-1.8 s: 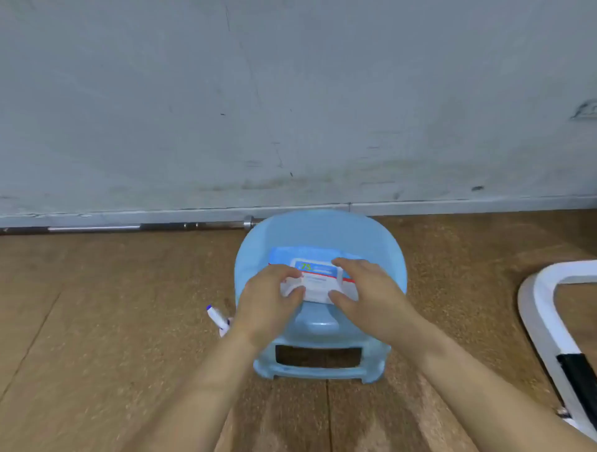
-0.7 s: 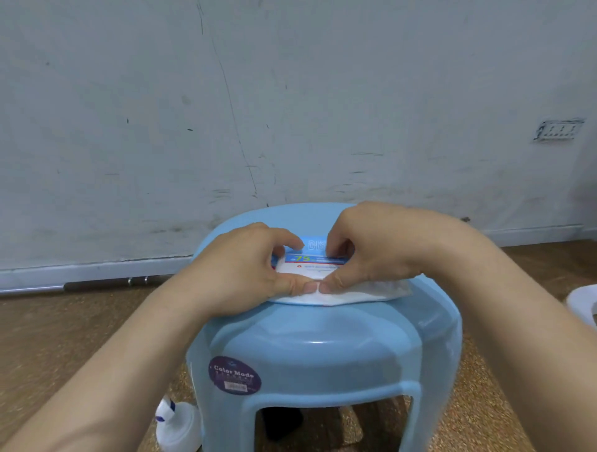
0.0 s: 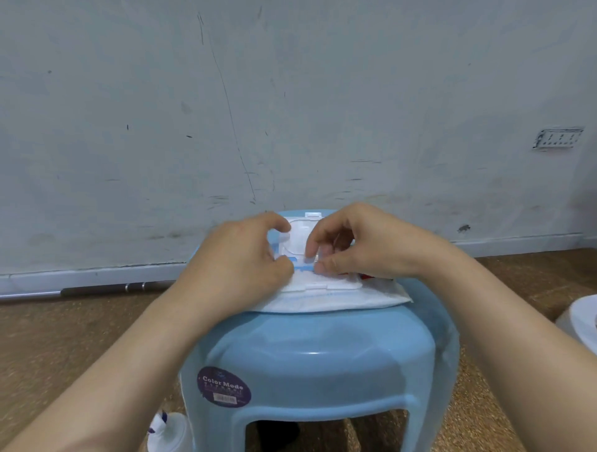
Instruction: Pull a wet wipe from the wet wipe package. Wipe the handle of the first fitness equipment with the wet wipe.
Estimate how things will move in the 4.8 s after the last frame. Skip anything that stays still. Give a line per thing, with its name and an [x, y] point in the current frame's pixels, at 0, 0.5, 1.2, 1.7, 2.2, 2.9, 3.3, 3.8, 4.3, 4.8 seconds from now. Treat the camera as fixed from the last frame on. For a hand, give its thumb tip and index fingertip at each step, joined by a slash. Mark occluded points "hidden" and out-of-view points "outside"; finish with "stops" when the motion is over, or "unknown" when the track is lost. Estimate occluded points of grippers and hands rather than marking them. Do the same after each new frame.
blue and white wet wipe package: [319, 281] [309, 284] [313, 288] [315, 289] [319, 287] [328, 272] [330, 277] [276, 303] stops
white wet wipe: hidden [283, 260] [296, 252] [289, 228] [251, 252] [364, 217] [346, 269] [389, 166] outside hidden
left hand: [289, 254]/[293, 228] [268, 251]/[289, 254] [297, 222]/[298, 235] [270, 175]/[270, 194] [238, 156]/[239, 179] [333, 287]/[344, 262] [323, 276]/[322, 276] [342, 219]/[333, 215] outside unknown
right hand: [313, 270]/[310, 263] [302, 261]/[298, 270] [303, 282]/[309, 269] [307, 278]/[327, 277] [288, 260]/[274, 240] [353, 213]/[374, 230] [347, 279]/[334, 274] [385, 146]/[376, 144] outside unknown

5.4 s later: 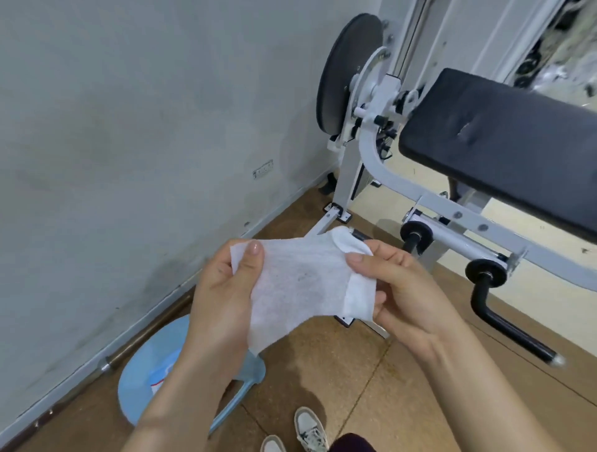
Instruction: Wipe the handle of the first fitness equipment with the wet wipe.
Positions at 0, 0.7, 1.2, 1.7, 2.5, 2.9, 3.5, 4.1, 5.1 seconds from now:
white wet wipe: [303, 282] [406, 264] [438, 224] [399, 237] [361, 232] [351, 237] [359, 229] [361, 231] [382, 243]
left hand: [256, 240]/[278, 254] [386, 235]/[403, 242] [420, 200]/[431, 195] [383, 219]/[375, 236] [362, 233]/[363, 229] [352, 240]/[360, 233] [359, 225]/[364, 227] [355, 229]/[361, 227] [352, 236]/[362, 235]
right hand: [343, 263]/[347, 258] [443, 240]/[433, 244] [472, 210]/[464, 206] [424, 239]/[423, 252] [365, 233]/[370, 227] [356, 240]/[356, 234] [360, 232]/[359, 227] [363, 234]/[362, 234] [383, 247]/[381, 246]

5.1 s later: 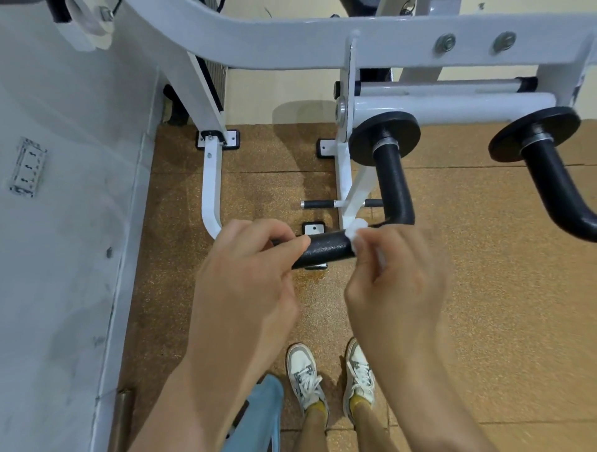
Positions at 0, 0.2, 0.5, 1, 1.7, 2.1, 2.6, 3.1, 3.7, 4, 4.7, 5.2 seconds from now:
white wet wipe: [355, 230] [377, 221] [381, 214] [400, 198] [402, 191] [412, 197] [386, 147] [405, 145] [408, 143] [399, 138] [402, 143] [408, 140]
left hand: [281, 265]/[303, 244] [285, 264]/[309, 241] [308, 259]/[332, 235] [348, 255]/[370, 231] [402, 230]/[395, 232] [408, 214]/[409, 201] [412, 188]/[406, 155] [407, 137]/[396, 148] [409, 143]/[405, 149] [388, 128]/[396, 133] [388, 127]/[386, 137] [403, 141]/[408, 144]
right hand: [362, 238]/[356, 239] [376, 231]/[370, 230] [389, 221]/[386, 221] [402, 204]/[399, 205] [403, 194]/[403, 191] [411, 201]/[404, 196] [397, 145]/[383, 145] [411, 156]/[410, 144] [407, 151]/[400, 146] [417, 153]/[407, 132] [412, 139]/[414, 142] [410, 141]/[398, 139]

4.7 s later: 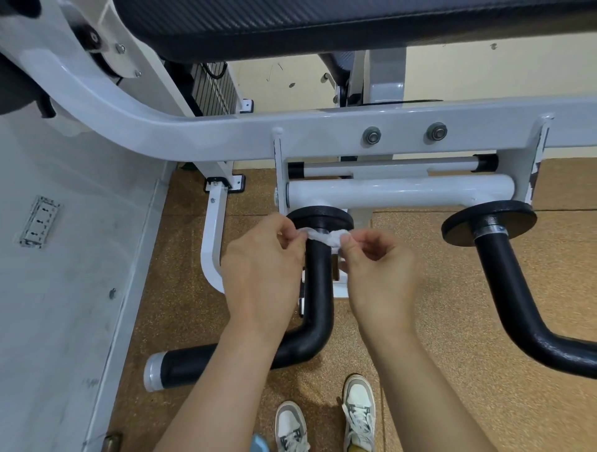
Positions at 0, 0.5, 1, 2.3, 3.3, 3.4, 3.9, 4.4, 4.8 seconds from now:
white wet wipe: [326, 238] [332, 234] [318, 258] [339, 251] [333, 250] [333, 241] [335, 307] [343, 330] [323, 357]
left hand: [306, 224]/[304, 235] [323, 239]/[333, 238] [298, 274]/[310, 254] [327, 293]/[321, 264] [317, 303]/[323, 262] [317, 304]/[323, 263] [310, 333]/[321, 293] [282, 349]/[299, 332] [245, 366]/[261, 339]
right hand: [341, 231]/[342, 234] [335, 235]/[325, 232] [340, 272]/[329, 269] [336, 251]/[330, 244] [331, 247]/[329, 247] [329, 237]/[329, 238] [334, 302]/[330, 304] [336, 324]/[333, 324] [315, 358]/[317, 360]

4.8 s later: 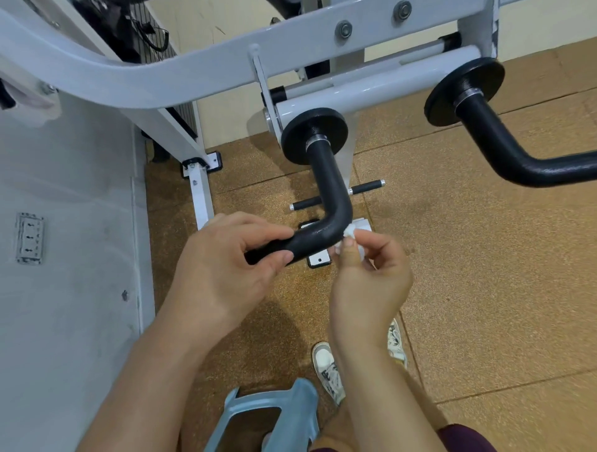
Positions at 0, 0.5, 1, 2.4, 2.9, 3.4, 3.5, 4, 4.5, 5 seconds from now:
white wet wipe: [351, 234] [316, 256] [246, 293] [199, 307] [192, 282] [196, 270] [207, 268] [222, 259] [244, 261] [230, 255]
left hand: [288, 253]/[296, 226] [237, 275]/[241, 255] [214, 287]/[211, 257] [195, 312]/[193, 318] [199, 296]/[206, 271] [214, 281]/[193, 264] [216, 281]/[192, 260] [216, 260]/[232, 236] [233, 245]/[237, 245] [240, 235]/[237, 272]
right hand: [344, 240]/[347, 235] [313, 261]/[319, 257] [236, 295]/[250, 285] [210, 313]/[203, 298] [191, 298]/[162, 275] [191, 263]/[194, 280] [208, 256]/[216, 276] [224, 242]/[202, 234] [269, 260]/[241, 262] [283, 265]/[262, 250]

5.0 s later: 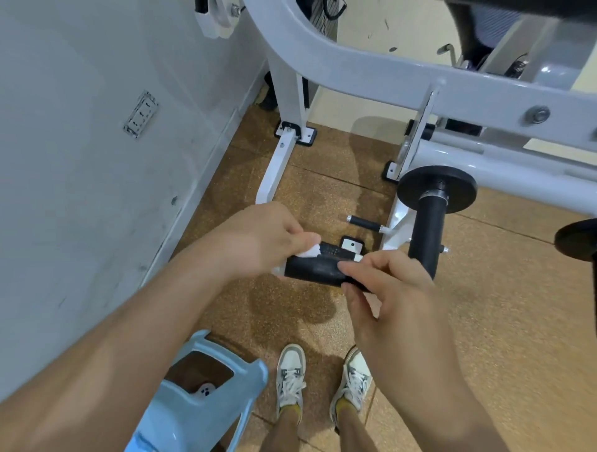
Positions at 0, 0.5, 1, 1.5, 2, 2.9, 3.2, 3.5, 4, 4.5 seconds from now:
white wet wipe: [310, 251] [323, 266] [338, 262] [362, 262] [405, 268] [412, 233] [412, 232] [418, 216] [444, 210] [454, 214]
left hand: [326, 239]/[307, 268] [346, 240]/[333, 256] [368, 234]/[352, 258] [377, 247]/[369, 259] [416, 255]/[412, 260] [411, 223]/[418, 213] [409, 222]/[422, 219] [429, 196]/[423, 197] [421, 216]/[433, 217] [445, 206]/[441, 206]
right hand: [346, 288]/[338, 264] [329, 270]/[342, 226] [411, 270]/[413, 241] [410, 271]/[440, 236] [414, 277]/[442, 238] [413, 280]/[439, 244] [415, 279]/[442, 242] [414, 279]/[444, 242] [414, 278]/[442, 242] [448, 244]/[465, 207]

